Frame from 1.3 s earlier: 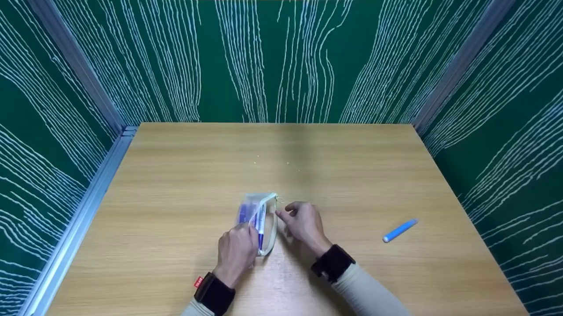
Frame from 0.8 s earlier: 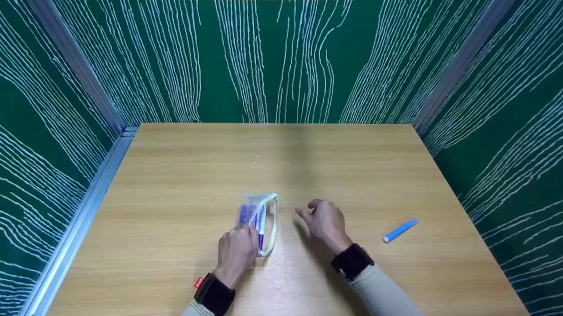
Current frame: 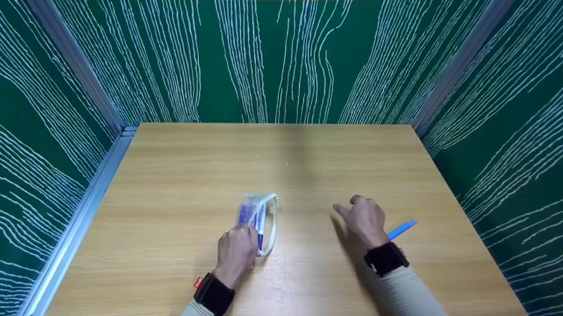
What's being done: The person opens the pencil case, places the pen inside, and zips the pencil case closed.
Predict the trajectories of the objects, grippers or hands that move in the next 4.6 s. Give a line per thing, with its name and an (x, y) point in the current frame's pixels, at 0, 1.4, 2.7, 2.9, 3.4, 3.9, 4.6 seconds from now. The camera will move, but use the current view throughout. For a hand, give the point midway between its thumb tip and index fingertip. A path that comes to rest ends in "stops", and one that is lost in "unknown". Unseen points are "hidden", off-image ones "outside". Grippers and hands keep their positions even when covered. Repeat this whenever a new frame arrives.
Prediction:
light blue pen: (401, 230) (391, 235) (399, 227) (395, 227) (379, 221) (363, 218) (336, 219)
right hand: (354, 203) (411, 223) (413, 222) (410, 219) (391, 213) (375, 208) (346, 208)

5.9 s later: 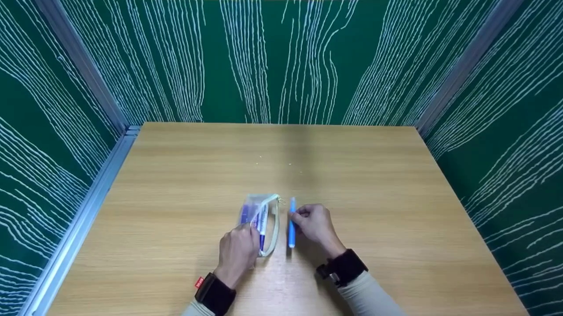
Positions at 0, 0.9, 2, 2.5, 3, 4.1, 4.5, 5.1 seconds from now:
translucent zippered pencil case: (260, 225) (258, 224) (258, 224) (259, 226) (261, 227) (257, 236) stops
light blue pen: (292, 223) (269, 227) (261, 222) (263, 224) hidden hidden hidden hidden
left hand: (263, 232) (265, 232) (265, 233) (269, 236) (273, 236) (270, 206) (277, 197) (286, 197)
right hand: (303, 214) (279, 218) (278, 216) (292, 213) (299, 211) (307, 227) stops

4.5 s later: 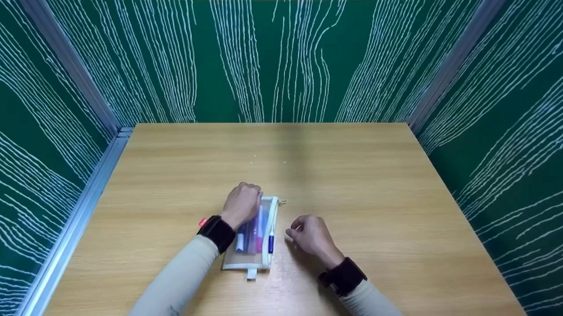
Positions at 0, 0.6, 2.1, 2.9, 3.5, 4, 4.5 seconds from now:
right hand: (300, 230) (303, 228) (291, 201) (292, 201) (291, 201) (291, 203) (290, 206)

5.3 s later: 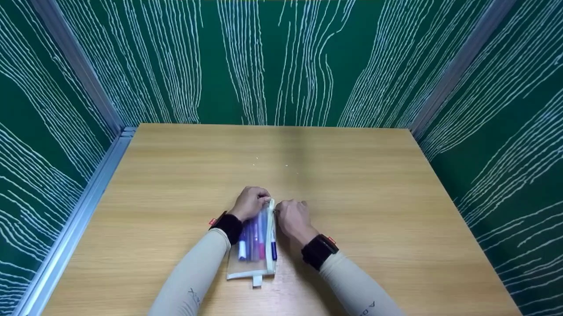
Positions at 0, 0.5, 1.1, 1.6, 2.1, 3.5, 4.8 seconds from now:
right hand: (294, 212) (293, 215) (296, 221) (294, 225) (294, 228) (296, 230) (295, 236)

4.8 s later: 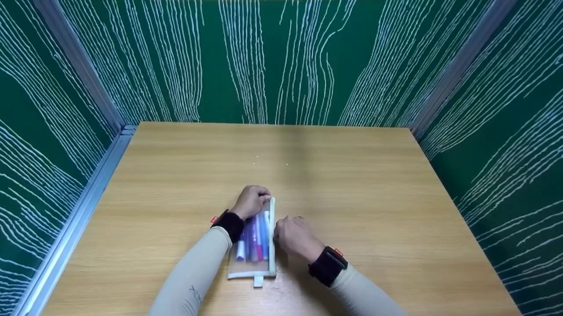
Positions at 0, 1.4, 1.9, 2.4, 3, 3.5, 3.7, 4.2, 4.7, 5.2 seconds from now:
right hand: (295, 235) (296, 239) (296, 242) (296, 246) (296, 250) (296, 250) (295, 251) (295, 253) (295, 256) (296, 261)

